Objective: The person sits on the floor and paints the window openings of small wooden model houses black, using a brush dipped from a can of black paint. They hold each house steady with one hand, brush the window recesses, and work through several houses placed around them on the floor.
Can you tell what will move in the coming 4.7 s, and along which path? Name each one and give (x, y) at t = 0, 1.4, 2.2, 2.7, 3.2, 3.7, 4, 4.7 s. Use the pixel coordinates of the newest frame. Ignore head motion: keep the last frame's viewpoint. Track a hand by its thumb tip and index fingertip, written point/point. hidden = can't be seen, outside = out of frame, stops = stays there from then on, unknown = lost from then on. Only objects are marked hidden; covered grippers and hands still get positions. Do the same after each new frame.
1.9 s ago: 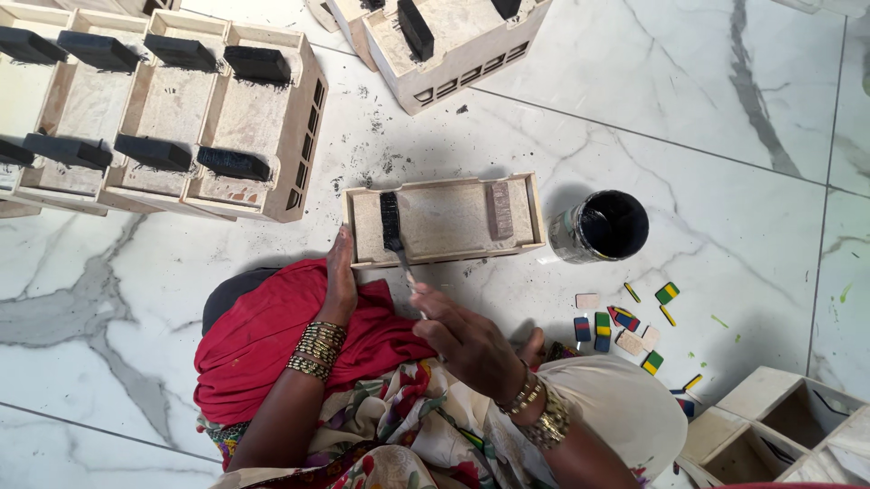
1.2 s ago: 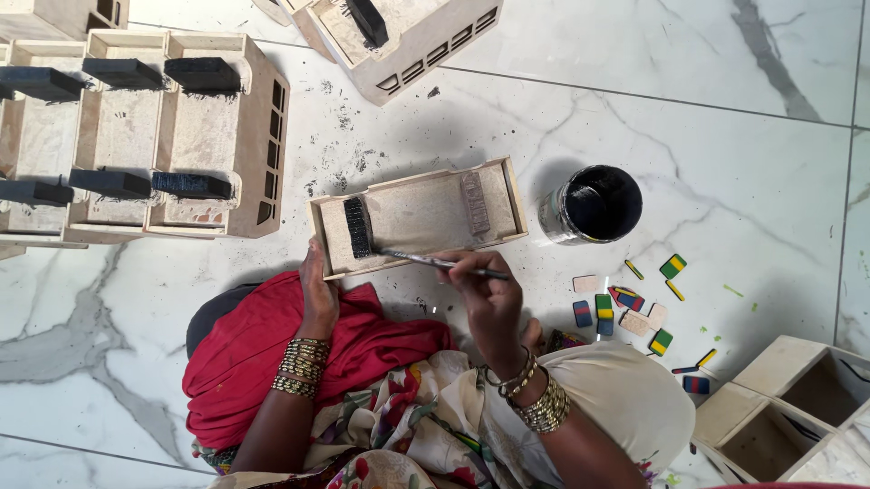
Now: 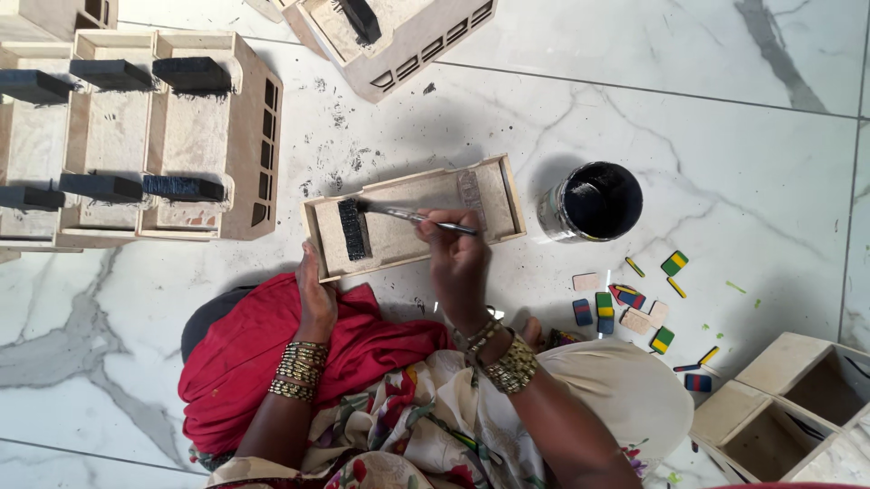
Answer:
wooden model house: (415, 217) (417, 208) (412, 214) (416, 215) (424, 210) (440, 205) stops
paintbrush: (419, 219) (433, 253) (422, 243) (419, 254) (405, 284) (421, 275) (421, 282) (388, 235)
left hand: (315, 257)/(314, 235) (322, 250)/(320, 221) (305, 249)/(316, 228) (324, 257)/(312, 234) (324, 248)/(328, 225) (335, 225)/(348, 213) (336, 224)/(355, 210) (337, 227)/(354, 206)
right hand: (427, 222)/(435, 216) (449, 252)/(456, 248) (430, 246)/(434, 243) (424, 260)/(428, 259) (406, 293)/(404, 292) (435, 283)/(433, 284) (433, 289)/(431, 290) (398, 245)/(392, 244)

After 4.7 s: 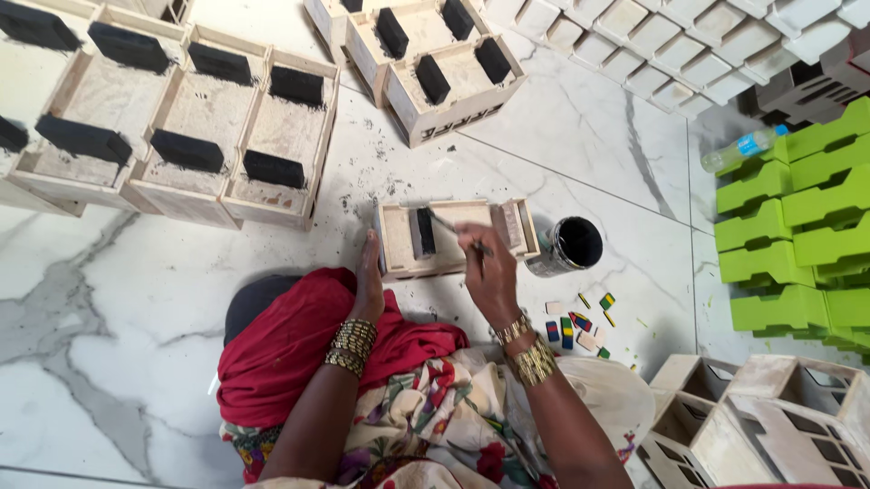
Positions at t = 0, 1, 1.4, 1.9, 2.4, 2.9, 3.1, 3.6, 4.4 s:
wooden model house: (454, 238) (445, 241) (435, 244) (431, 244) (436, 244) (428, 249) (424, 248) (426, 246) (431, 244)
paintbrush: (461, 234) (620, 242) (591, 246) (618, 260) (509, 232) (485, 238) (466, 238) (476, 259) (480, 241)
left hand: (371, 237)/(373, 226) (360, 248)/(364, 240) (359, 266)/(359, 243) (355, 264)/(363, 244) (363, 265)/(366, 242) (345, 252)/(354, 251) (340, 255)/(350, 252) (343, 251)/(352, 248) (349, 248)/(356, 243)
right hand: (467, 243)/(464, 240) (625, 246)/(628, 246) (592, 249)/(596, 247) (631, 267)/(640, 266) (520, 238)/(526, 237) (490, 244)/(494, 243) (471, 244)/(475, 243) (478, 261)/(483, 259) (485, 245)/(486, 247)

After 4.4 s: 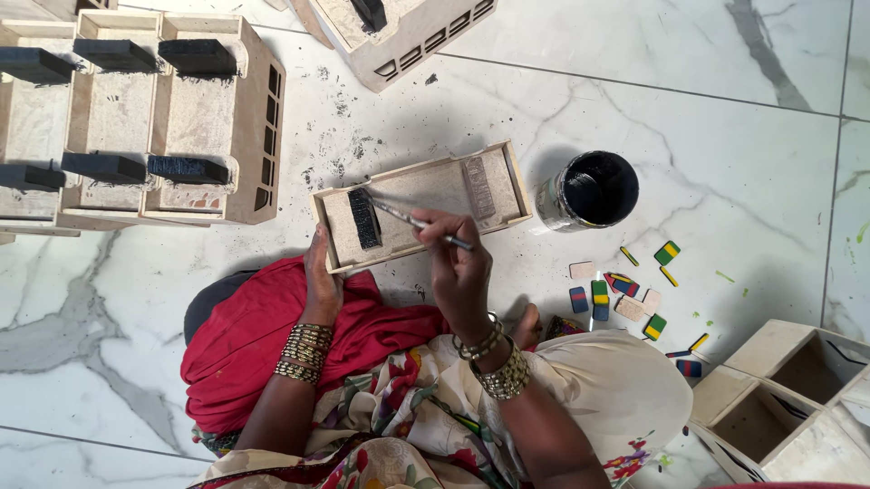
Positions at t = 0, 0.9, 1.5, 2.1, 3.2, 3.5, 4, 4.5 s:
paintbrush: (419, 224) (407, 287) (406, 291) (656, 196) (661, 209) (642, 216) (389, 254) (364, 266)
left hand: (318, 229)/(336, 218) (345, 232)/(350, 205) (338, 220)/(351, 197) (339, 221)/(346, 207) (314, 223)/(348, 208) (320, 219)/(356, 204) (325, 218)/(376, 192) (329, 222)/(380, 193)
right hand: (428, 227)/(428, 230) (427, 303)/(413, 304) (422, 307)/(412, 311) (666, 197)/(668, 200) (677, 220)/(691, 219) (673, 246)/(683, 244) (424, 304)/(401, 305) (377, 330)/(367, 334)

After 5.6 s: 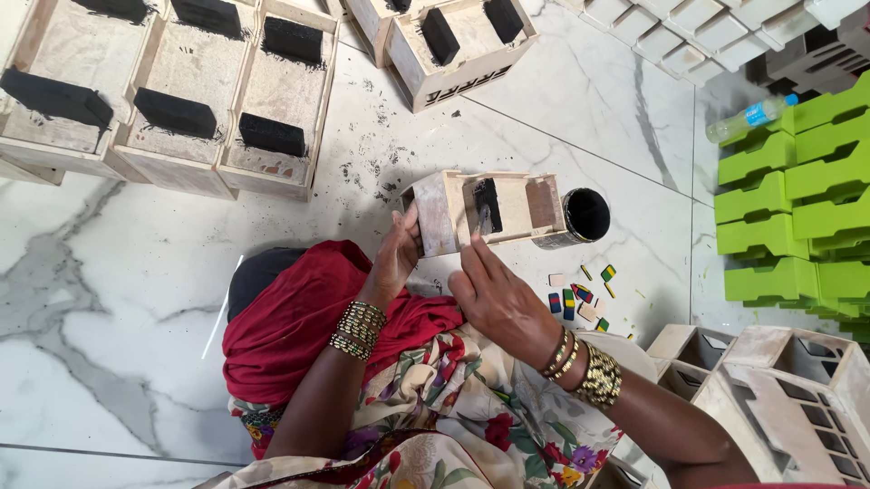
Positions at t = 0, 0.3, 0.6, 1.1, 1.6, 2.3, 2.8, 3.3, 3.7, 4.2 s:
wooden model house: (478, 212) (479, 211) (479, 209) (440, 198) (432, 171) (447, 178) (446, 185) (467, 192) (459, 188) (457, 190)
paintbrush: (478, 234) (477, 237) (488, 245) (681, 252) (605, 223) (604, 224) (628, 250) (584, 256) (577, 240) (560, 236)
left hand: (393, 211)/(430, 197) (395, 211)/(430, 196) (392, 207)/(426, 194) (382, 178)/(389, 167) (425, 135)/(392, 120) (454, 133)/(424, 117) (461, 144)/(433, 129) (501, 157)/(475, 137) (492, 152)/(467, 135) (491, 158)/(467, 139)
right hand: (469, 288)/(468, 279) (470, 305)/(470, 296) (494, 316)/(496, 318) (684, 262)/(702, 265) (616, 230)/(618, 233) (609, 232)/(612, 231) (643, 267)/(648, 266) (588, 263)/(595, 270) (586, 252)/(588, 258) (566, 243)/(570, 250)

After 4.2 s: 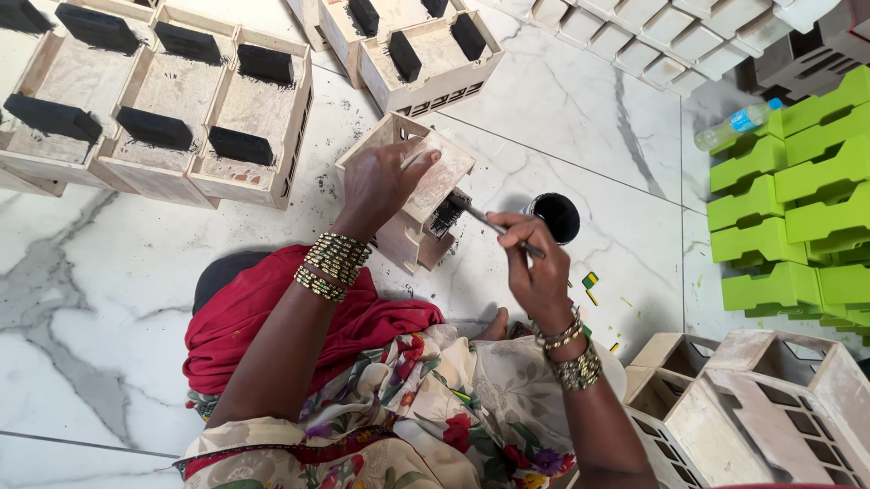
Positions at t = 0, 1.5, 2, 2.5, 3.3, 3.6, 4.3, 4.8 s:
paintbrush: (499, 228) (480, 256) (469, 250) (495, 225) (510, 225) (504, 232) (508, 219) (465, 260)
right hand: (507, 235)/(507, 241) (492, 266)/(492, 271) (477, 256)/(477, 260) (501, 230)/(502, 233) (519, 231)/(518, 235) (512, 237)/(510, 241) (516, 226)/(514, 230) (470, 266)/(469, 269)

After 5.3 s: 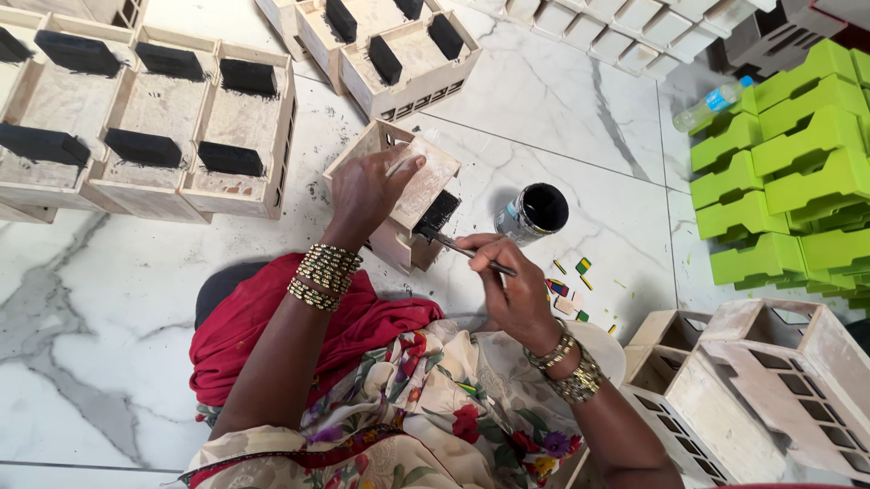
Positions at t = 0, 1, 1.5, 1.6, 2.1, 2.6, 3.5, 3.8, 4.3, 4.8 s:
wooden model house: (398, 193) (396, 191) (400, 191) (399, 190) (399, 191) (392, 189) (389, 177) (393, 182) (402, 187) (404, 187)
paintbrush: (470, 254) (480, 254) (467, 248) (469, 253) (478, 251) (578, 232) (565, 208) (587, 228) stops
left hand: (422, 163)/(403, 149) (419, 158)/(397, 146) (422, 160)/(400, 146) (422, 159)/(401, 145) (422, 161)/(400, 145) (416, 150)/(395, 133) (398, 128)/(369, 122) (403, 137)/(379, 131) (422, 148)/(399, 139) (426, 148)/(405, 138)
right hand: (478, 261)/(481, 264) (490, 256)/(492, 262) (476, 259)/(477, 261) (480, 261)/(480, 264) (490, 260)/(489, 264) (572, 238)/(579, 243) (570, 213)/(572, 214) (592, 229)/(598, 230) (597, 238)/(608, 239) (602, 246)/(607, 241)

